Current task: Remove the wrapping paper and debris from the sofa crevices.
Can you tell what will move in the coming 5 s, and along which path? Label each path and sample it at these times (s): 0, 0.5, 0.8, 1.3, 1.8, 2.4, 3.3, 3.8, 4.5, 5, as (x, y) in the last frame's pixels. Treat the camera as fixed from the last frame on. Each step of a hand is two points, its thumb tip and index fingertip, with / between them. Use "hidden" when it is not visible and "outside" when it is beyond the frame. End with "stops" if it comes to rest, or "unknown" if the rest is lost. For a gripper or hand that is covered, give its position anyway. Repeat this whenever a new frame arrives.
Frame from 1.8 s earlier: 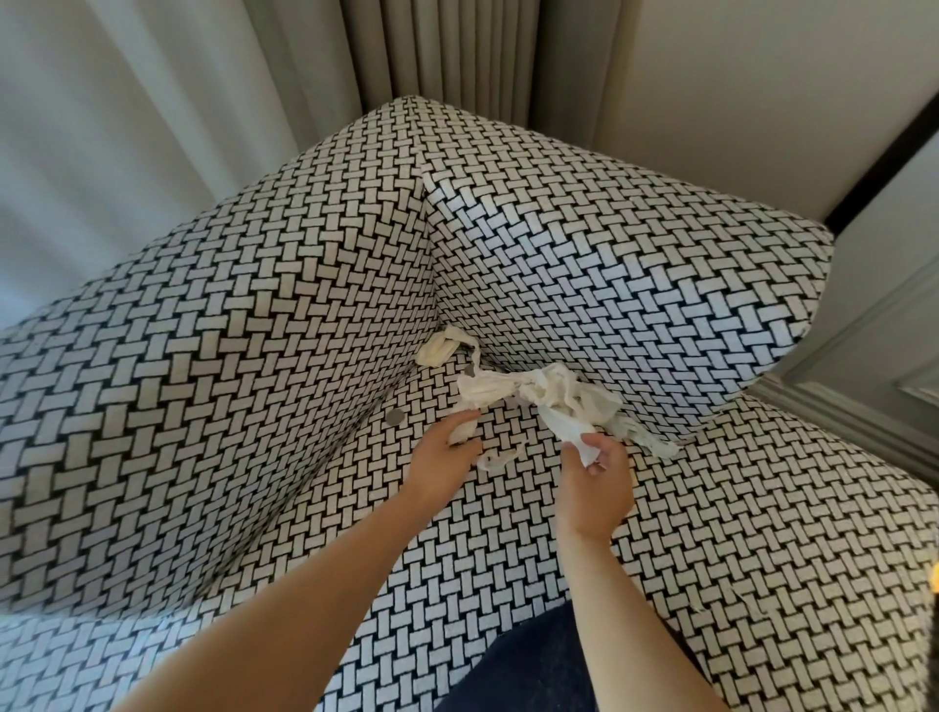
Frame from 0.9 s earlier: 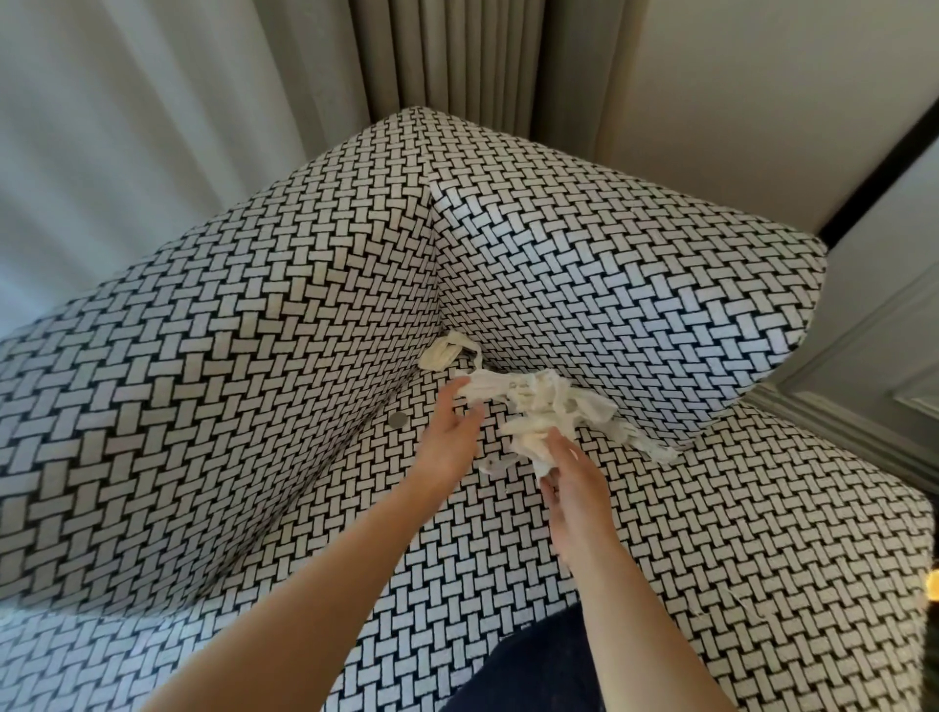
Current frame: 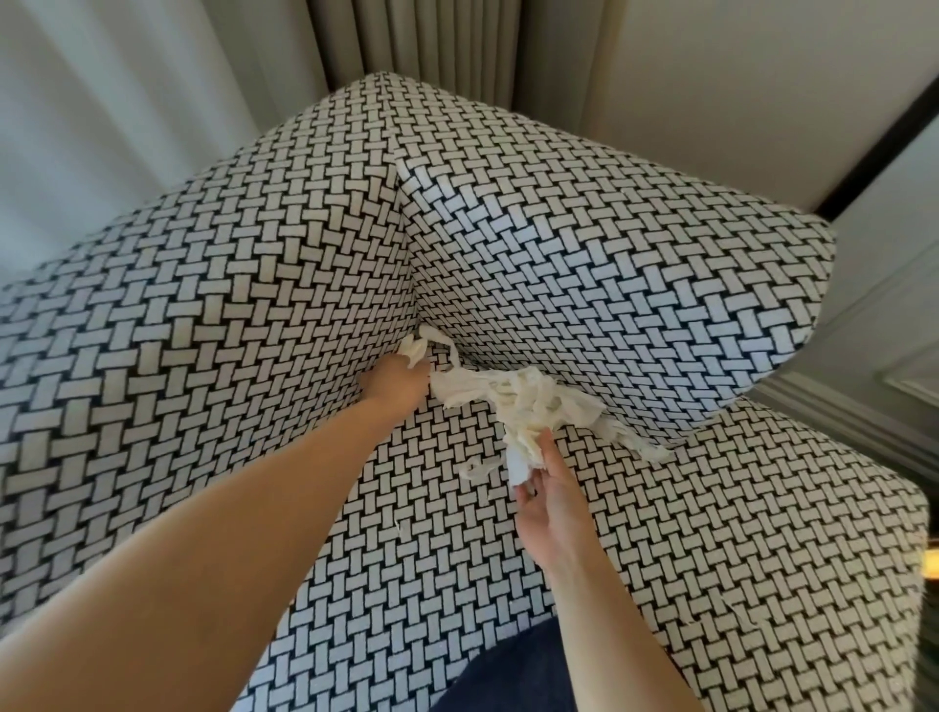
crumpled white tissue wad: (528, 439) (593, 469) (773, 571) outside outside outside hidden hidden hidden hidden
small cream tissue wad: (412, 349) (462, 397) (634, 479) outside outside hidden hidden hidden hidden hidden
long twisted white tissue: (462, 385) (462, 385) (462, 385) (462, 385) (462, 385) (462, 385) (462, 385) (462, 385) (462, 385) (442, 388)
left hand: (421, 358)/(412, 371) (463, 412)/(462, 432) (631, 490)/(623, 477) outside outside outside outside (619, 503)/(633, 493) (426, 485)/(413, 423) (432, 489)/(419, 427)
right hand: (540, 433)/(522, 431) (613, 463)/(605, 465) (801, 578)/(776, 562) outside outside outside outside (875, 635)/(813, 600) (520, 408)/(512, 399) (425, 396)/(426, 372)

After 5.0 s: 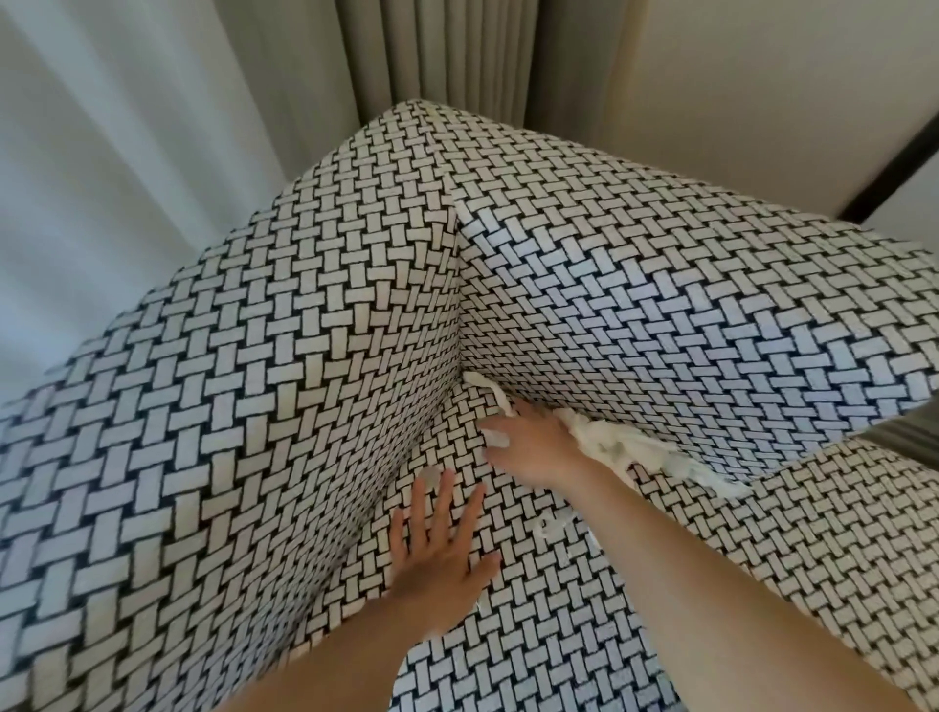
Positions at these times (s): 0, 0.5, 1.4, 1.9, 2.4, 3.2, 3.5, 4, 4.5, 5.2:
thin white tissue strip: (490, 388) (504, 448) (502, 521) stops
long twisted white tissue: (502, 436) (574, 442) (536, 465) (535, 478) (522, 495) stops
shredded white tissue clump: (634, 446) (634, 446) (682, 469) (689, 474) (689, 470) (617, 495) (612, 495) (624, 501) (624, 500) (623, 492)
right hand: (483, 446)/(476, 416) (518, 462)/(522, 470) (559, 453)/(591, 415) (568, 452)/(604, 417) (580, 489)/(611, 472) (602, 443)/(616, 433) (597, 439)/(634, 461) (601, 437)/(655, 478) (616, 452)/(646, 429) (607, 471)/(672, 488)

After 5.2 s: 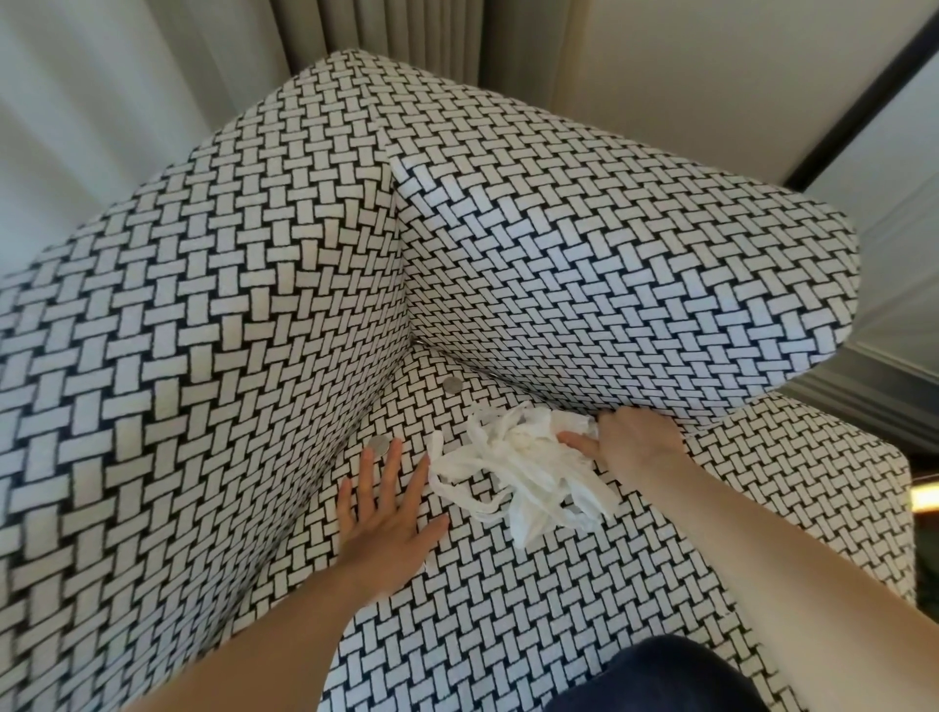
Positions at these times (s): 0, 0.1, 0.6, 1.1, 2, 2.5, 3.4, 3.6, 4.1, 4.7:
wide white tissue sheet: hidden hidden hidden hidden (551, 546) (614, 497) (651, 497) (679, 487) (702, 484) (781, 563)
thin white tissue strip: (448, 489) (448, 489) (448, 489) (448, 489) (434, 500) (419, 459) (409, 485) stops
long twisted white tissue: (468, 461) (468, 461) (468, 461) (468, 461) (468, 461) (481, 481) (484, 505) stops
shredded white tissue clump: (572, 455) (572, 456) (580, 450) (639, 461) stops
left hand: (449, 512)/(422, 449) (449, 512)/(421, 448) (447, 510)/(417, 450) (450, 494)/(432, 449) (420, 487)/(420, 485) (473, 514)/(462, 463) (562, 551)/(566, 518) (570, 542)/(562, 519) (535, 469)/(550, 466) (661, 477)/(656, 470)
right hand: (553, 434)/(615, 449) (554, 434)/(618, 451) (560, 440)/(608, 414) (532, 500)/(561, 460) (534, 555)/(534, 530) (626, 490)/(613, 457) (715, 467)/(683, 401) (767, 465)/(746, 430) (791, 479)/(779, 450) (937, 564)/outside

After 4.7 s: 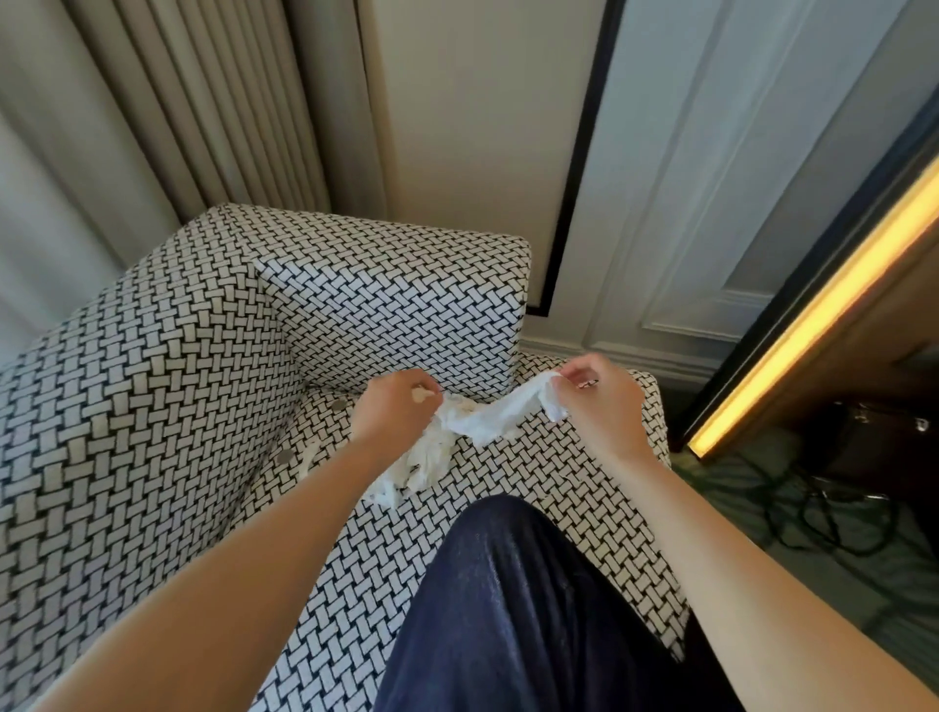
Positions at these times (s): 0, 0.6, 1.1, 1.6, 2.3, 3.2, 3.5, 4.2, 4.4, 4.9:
wide white tissue sheet: (502, 413) (744, 480) (884, 543) (903, 559) hidden hidden hidden hidden hidden hidden
torn white tissue piece: hidden hidden hidden hidden hidden hidden (427, 459) (423, 443) (432, 432) (449, 436)
left hand: (437, 389)/(438, 389) (670, 429)/(677, 428) (788, 490)/(772, 493) (798, 523)/(763, 518) (750, 516)/(735, 514) (392, 444)/(406, 445) (363, 487)/(374, 489) (395, 496)/(401, 482) (409, 503)/(407, 481) (373, 505)/(371, 485)
right hand: (556, 382)/(554, 376) (837, 456)/(836, 455) outside outside (900, 551)/(876, 548) (457, 446)/(449, 447) (429, 475)/(421, 452) (432, 445)/(429, 450) (445, 435)/(448, 434) (460, 427)/(467, 418)

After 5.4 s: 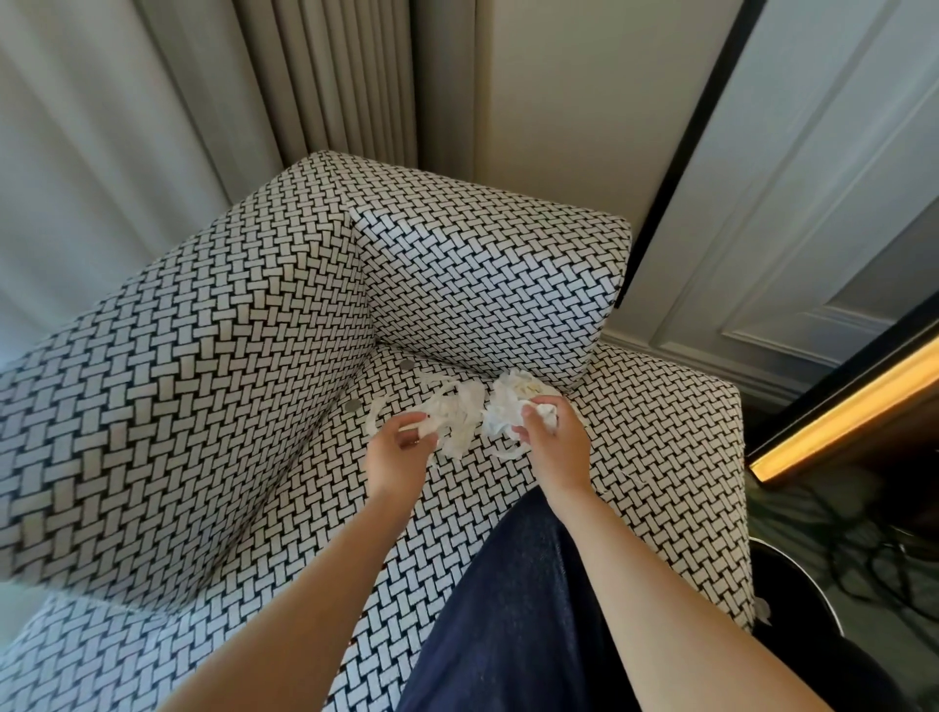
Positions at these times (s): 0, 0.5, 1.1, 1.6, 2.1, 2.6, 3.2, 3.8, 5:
torn white tissue piece: (521, 417) (609, 440) (904, 582) outside outside hidden hidden hidden hidden
small white tissue scrap: (430, 423) (521, 404) (764, 499) (865, 574) hidden hidden hidden hidden hidden
thin white tissue strip: (373, 418) (373, 418) (373, 418) (373, 418) (373, 418) (373, 418) (373, 418) (373, 418) (392, 449)
left hand: (433, 432)/(425, 414) (523, 413)/(520, 400) (764, 498)/(768, 482) (897, 582)/(891, 548) (841, 577)/(830, 555) (831, 564)/(830, 549) (695, 444)/(711, 438) (454, 423)/(464, 415) (407, 469)/(404, 445)
right hand: (527, 406)/(526, 402) (626, 439)/(623, 437) outside/(926, 592) outside outside outside (840, 495)/(809, 483) (529, 402)/(519, 399) (489, 400)/(483, 414)

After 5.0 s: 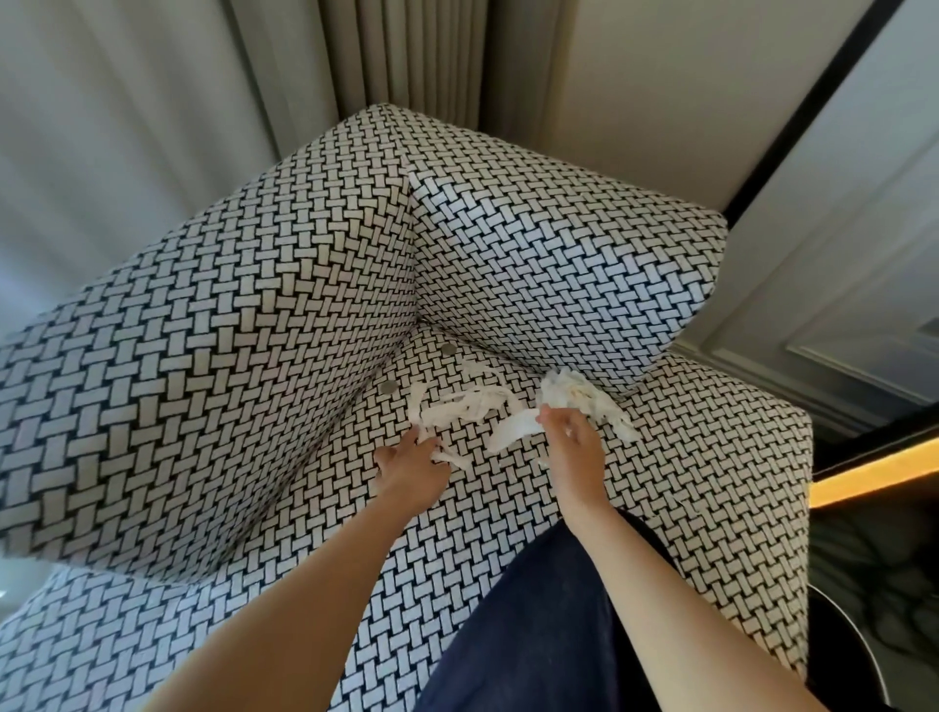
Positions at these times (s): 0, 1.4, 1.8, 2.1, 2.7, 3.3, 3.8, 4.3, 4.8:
folded white tissue piece: (516, 429) (793, 547) outside outside outside hidden hidden hidden hidden
thin white tissue strip: (424, 436) (645, 426) (826, 532) (856, 597) hidden hidden hidden hidden hidden
left hand: (441, 464)/(439, 437) (693, 447)/(698, 440) (885, 560)/(874, 550) (934, 641)/outside (918, 652)/(880, 637) (917, 635)/(900, 635) (769, 477)/(771, 479) (542, 402)/(548, 403) (460, 441)/(468, 443)
right hand: (543, 406)/(534, 420) (814, 532)/(815, 520) outside outside outside outside (899, 546)/(849, 524) (633, 423)/(610, 414) (551, 435)/(546, 436)

